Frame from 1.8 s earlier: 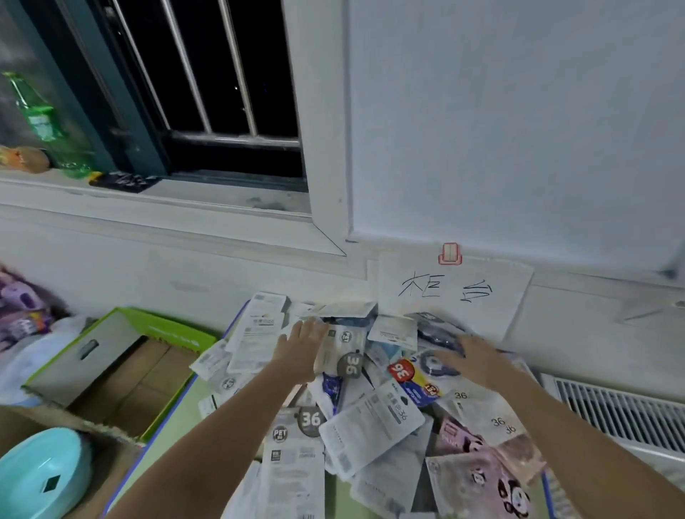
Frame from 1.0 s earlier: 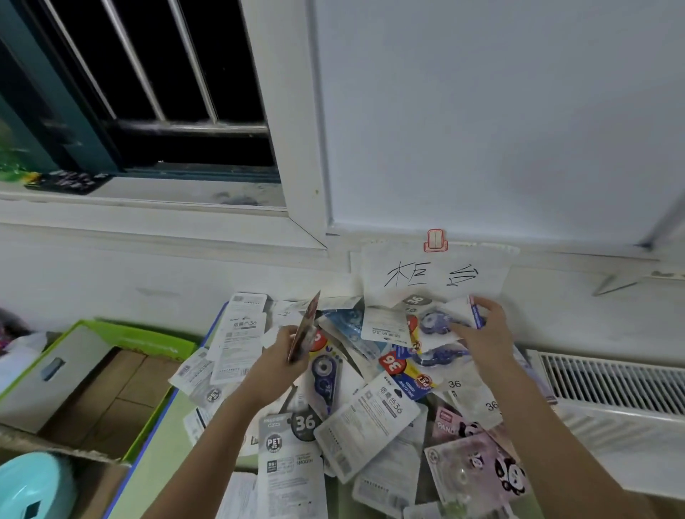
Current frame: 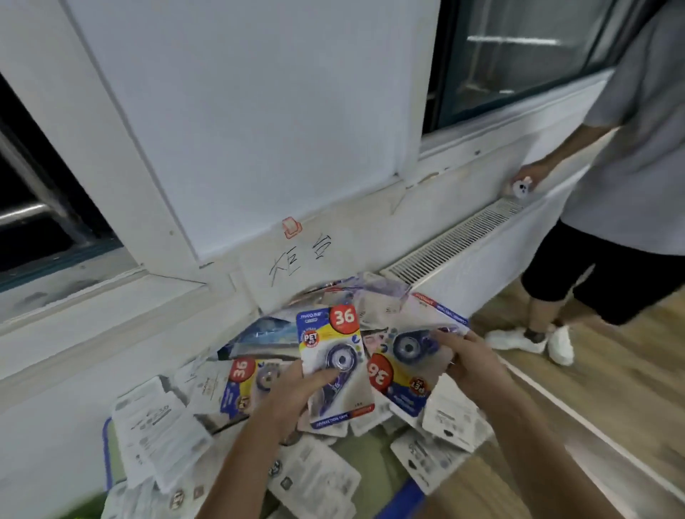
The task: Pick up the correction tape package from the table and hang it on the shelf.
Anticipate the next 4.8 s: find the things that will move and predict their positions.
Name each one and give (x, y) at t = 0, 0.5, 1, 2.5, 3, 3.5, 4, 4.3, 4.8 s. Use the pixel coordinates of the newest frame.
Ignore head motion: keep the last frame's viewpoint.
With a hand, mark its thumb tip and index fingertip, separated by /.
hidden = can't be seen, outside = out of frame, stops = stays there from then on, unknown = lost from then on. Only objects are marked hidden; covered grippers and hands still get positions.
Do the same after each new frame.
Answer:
blue and red correction tape package: (335, 366) (626, 473) hidden hidden hidden hidden hidden hidden hidden
blue and red correction tape package: (412, 353) outside hidden hidden hidden hidden hidden hidden hidden
left hand: (337, 372)/(341, 356) (666, 511)/(635, 476) unknown
right hand: (429, 335)/(424, 325) outside unknown

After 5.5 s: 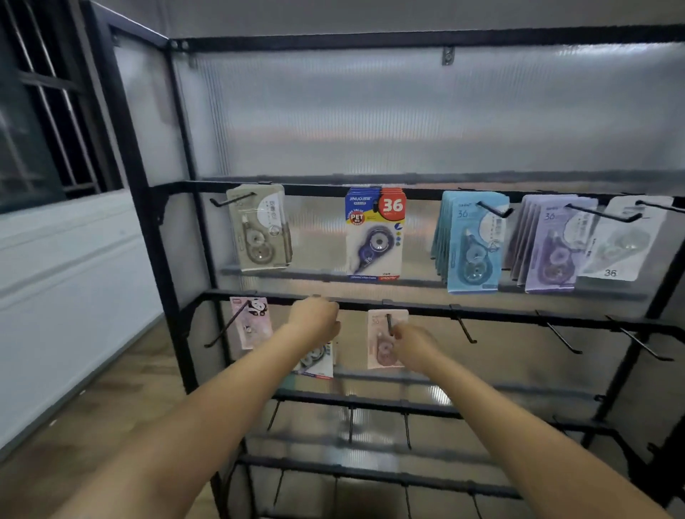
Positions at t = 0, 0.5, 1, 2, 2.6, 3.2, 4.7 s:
left hand: (335, 316)/(328, 314) (230, 432)/(218, 417) unknown
right hand: (389, 345)/(387, 338) (285, 400)/(278, 381) outside unknown

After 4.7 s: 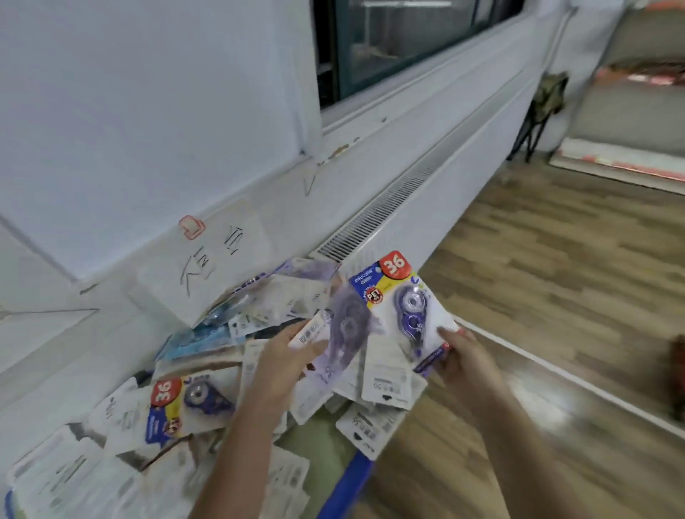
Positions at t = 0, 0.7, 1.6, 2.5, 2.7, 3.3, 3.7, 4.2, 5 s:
purple correction tape package: (337, 334) outside hidden hidden outside outside hidden hidden hidden
blue and red correction tape package: (405, 310) outside hidden hidden hidden outside outside stops
left hand: (326, 341)/(321, 323) outside outside outside outside outside unknown
right hand: (433, 333)/(436, 329) outside unknown

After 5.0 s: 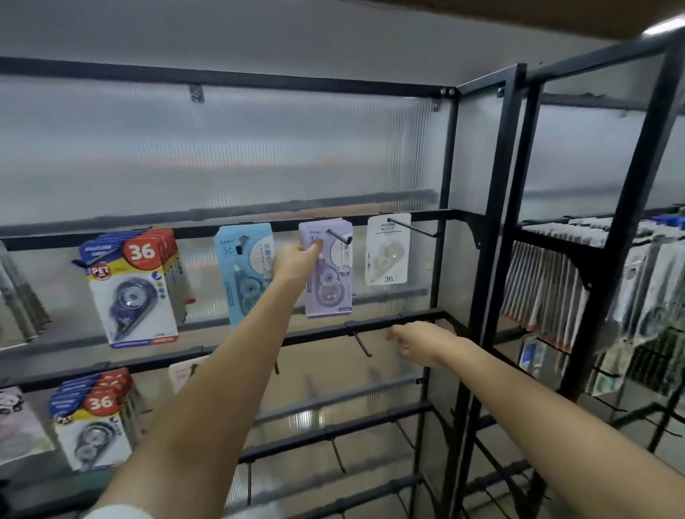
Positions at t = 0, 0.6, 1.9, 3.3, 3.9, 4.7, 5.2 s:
left hand: (321, 238)/(317, 262) (210, 483)/(187, 474) unknown
right hand: (398, 347)/(387, 332) (251, 446)/(228, 427) unknown

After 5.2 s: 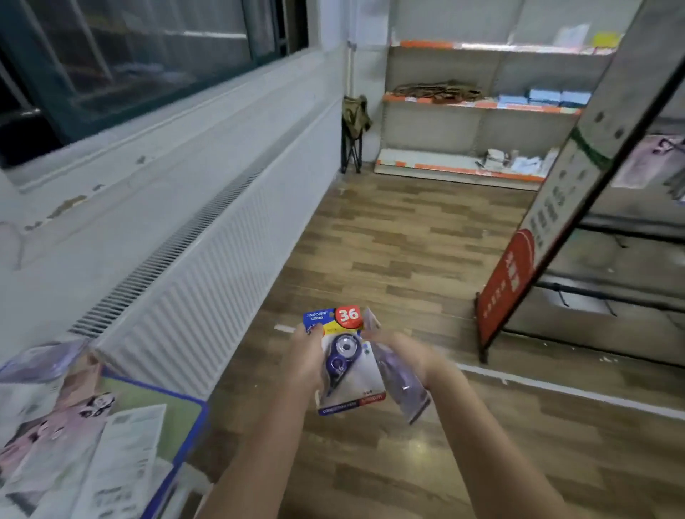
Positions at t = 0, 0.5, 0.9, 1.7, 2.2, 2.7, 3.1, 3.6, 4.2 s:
blue and red correction tape package: (345, 360) (591, 277) outside outside outside outside outside stops
purple correction tape package: (396, 369) (673, 311) outside outside outside outside outside outside outside
left hand: (323, 324)/(325, 325) (585, 246)/(587, 249) outside outside outside outside outside outside outside
right hand: (364, 330)/(349, 348) (670, 300)/(657, 300) outside outside outside outside outside outside outside

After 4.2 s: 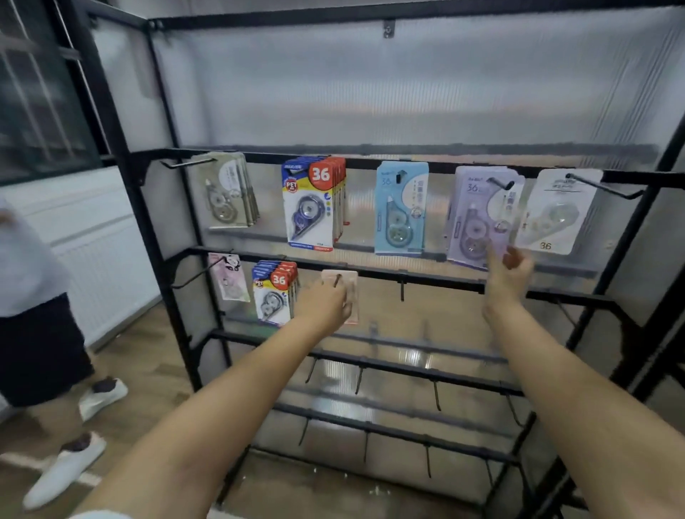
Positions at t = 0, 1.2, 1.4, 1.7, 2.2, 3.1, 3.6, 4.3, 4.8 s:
right hand: (487, 244)/(503, 248) outside unknown

